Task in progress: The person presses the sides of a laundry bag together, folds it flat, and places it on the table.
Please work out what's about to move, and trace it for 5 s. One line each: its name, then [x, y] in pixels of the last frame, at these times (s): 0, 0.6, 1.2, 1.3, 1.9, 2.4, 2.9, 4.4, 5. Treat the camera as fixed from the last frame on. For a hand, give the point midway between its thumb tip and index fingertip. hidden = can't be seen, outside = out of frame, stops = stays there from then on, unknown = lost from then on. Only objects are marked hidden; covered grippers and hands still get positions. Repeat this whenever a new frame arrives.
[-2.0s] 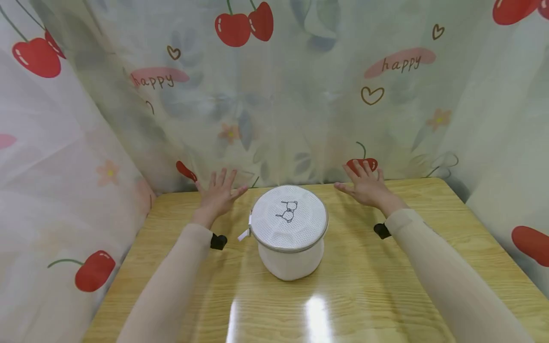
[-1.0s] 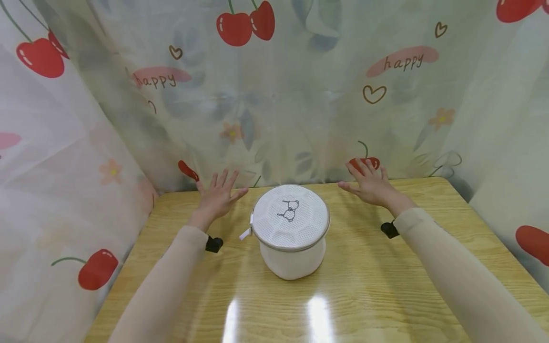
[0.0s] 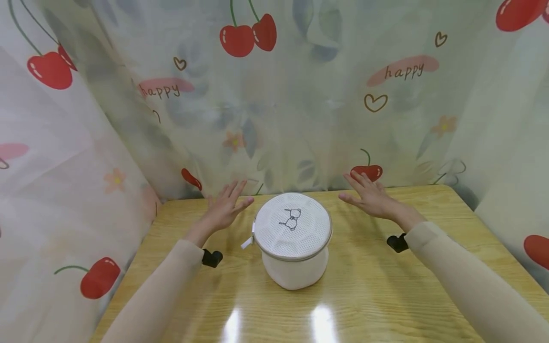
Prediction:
left hand: [251, 188] [249, 187] [249, 191] [249, 191] [248, 195] [249, 198] [251, 204] [265, 208] [275, 210]

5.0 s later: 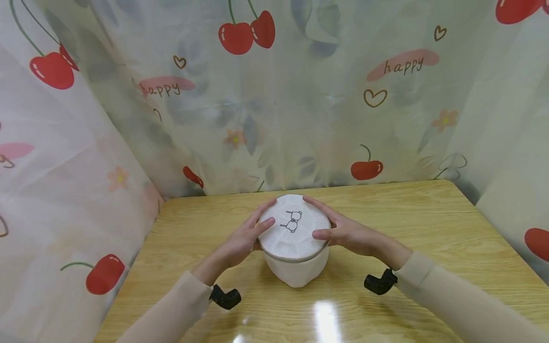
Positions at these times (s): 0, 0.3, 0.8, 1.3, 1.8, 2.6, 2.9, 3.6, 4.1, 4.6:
left hand: [276, 207] [280, 209] [285, 210] [278, 203] [288, 200] [296, 201] [297, 203] [296, 210] [296, 214] [296, 217]
right hand: [307, 213] [305, 213] [306, 211] [311, 213] [317, 223] [315, 237] [308, 235] stops

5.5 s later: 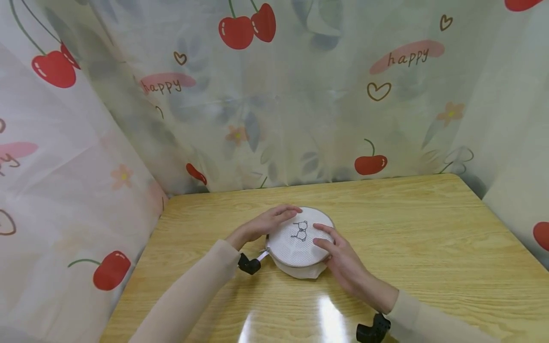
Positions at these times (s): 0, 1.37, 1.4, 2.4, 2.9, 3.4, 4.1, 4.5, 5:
left hand: [298, 211] [288, 211] [289, 211] [291, 221] [294, 228] [295, 234] [296, 240] [297, 240] [296, 235]
right hand: [312, 229] [320, 209] [320, 210] [306, 222] [303, 230] unknown

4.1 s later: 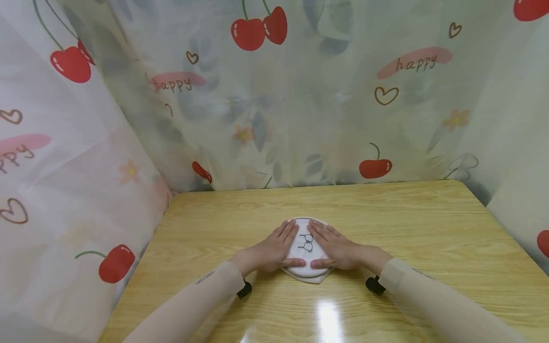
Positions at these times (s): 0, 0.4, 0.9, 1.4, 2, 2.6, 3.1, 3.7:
left hand: [300, 240] [301, 240] [301, 235] [300, 234] [316, 264] [316, 267] stops
right hand: [308, 241] [309, 241] [310, 236] [321, 207] [302, 210] [295, 224] stops

